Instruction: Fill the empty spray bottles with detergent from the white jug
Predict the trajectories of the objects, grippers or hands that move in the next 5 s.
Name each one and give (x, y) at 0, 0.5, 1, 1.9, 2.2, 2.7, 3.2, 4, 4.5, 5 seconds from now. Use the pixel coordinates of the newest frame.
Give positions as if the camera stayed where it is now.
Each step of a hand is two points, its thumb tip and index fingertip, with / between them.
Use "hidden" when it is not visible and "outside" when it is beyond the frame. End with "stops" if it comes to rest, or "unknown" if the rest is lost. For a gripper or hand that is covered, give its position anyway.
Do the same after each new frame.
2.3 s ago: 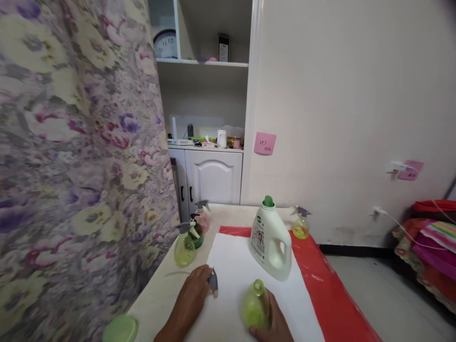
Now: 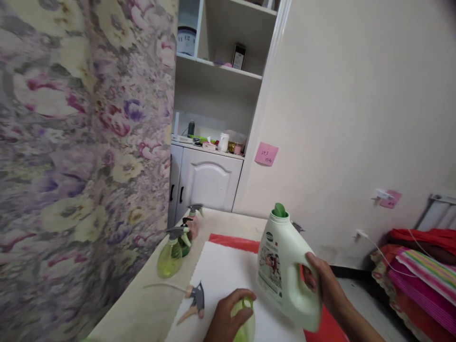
white detergent jug: (286, 271) (307, 324) (305, 331) (310, 327) (313, 327) (316, 327) (319, 327) (321, 328) stops
yellow-green spray bottle body: (243, 320) (236, 340) outside stops
right hand: (307, 253)/(314, 284) (328, 322)/outside (317, 336)/outside (314, 327)/(330, 335) (313, 325)/(332, 333) (313, 325)/(335, 331) (311, 324)/(335, 326) (313, 324)/(335, 324) stops

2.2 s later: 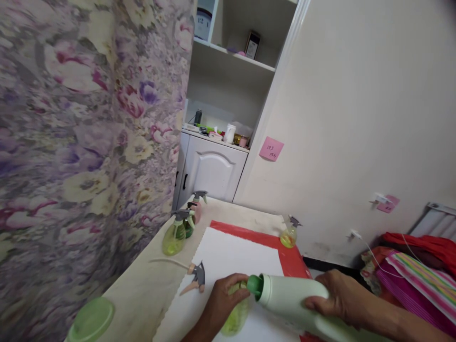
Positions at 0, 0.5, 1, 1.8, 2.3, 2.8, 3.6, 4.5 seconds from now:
white detergent jug: (305, 304) (308, 304) (310, 304) (312, 305) (315, 305) stops
right hand: (306, 301)/(322, 310) (306, 300)/(325, 308) (305, 299)/(326, 304) stops

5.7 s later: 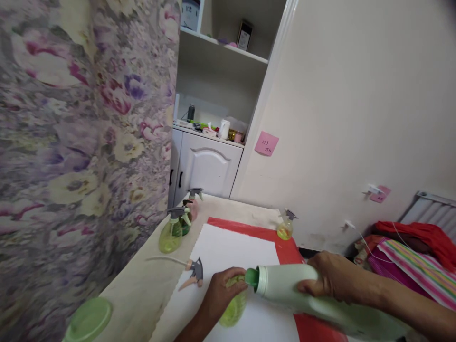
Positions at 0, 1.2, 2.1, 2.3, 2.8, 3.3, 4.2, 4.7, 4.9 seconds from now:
white detergent jug: (311, 294) (312, 295) (299, 287) (272, 255) (251, 242) stops
yellow-green spray bottle body: (232, 304) (232, 304) (233, 302) (234, 299) (235, 290) (235, 297) (233, 302) stops
grey spray head with peach trigger and tube: (196, 270) (196, 270) (196, 270) (196, 270) (196, 270) (196, 270) (197, 269) (205, 261) (208, 249)
left hand: (247, 285)/(249, 278) (246, 285)/(249, 277) (244, 286)/(248, 278) (243, 288)/(248, 278) (242, 292)/(247, 278) (236, 270)/(242, 272) (193, 272)/(198, 262) (197, 264)/(203, 258) (203, 253)/(205, 245)
right hand: (300, 285)/(318, 287) (300, 285)/(318, 287) (301, 260)/(315, 280) (290, 238)/(295, 264) (274, 237)/(268, 256) unknown

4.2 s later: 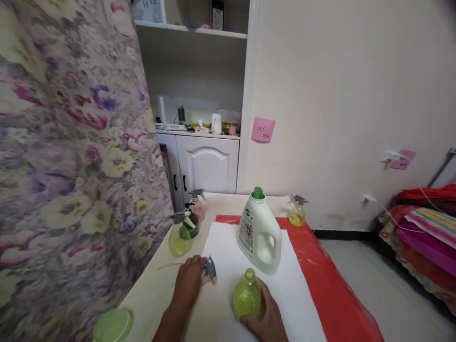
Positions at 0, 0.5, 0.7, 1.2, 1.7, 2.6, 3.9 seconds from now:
yellow-green spray bottle body: (247, 297) (245, 298) (245, 297) (246, 296) (246, 296) (248, 299) (240, 313)
grey spray head with peach trigger and tube: (208, 269) (212, 262) (211, 250) (193, 244) (246, 259) (231, 260) (213, 267)
left hand: (204, 273)/(208, 262) (204, 266)/(210, 259) (205, 256)/(209, 247) (211, 245)/(211, 238) (252, 264)/(249, 250) (245, 269)/(243, 255) (222, 275)/(224, 269)
right hand: (248, 321)/(253, 279) (246, 322)/(253, 277) (246, 322)/(252, 277) (244, 320)/(252, 276) (245, 321)/(251, 275) (246, 325)/(252, 276) outside/(246, 288)

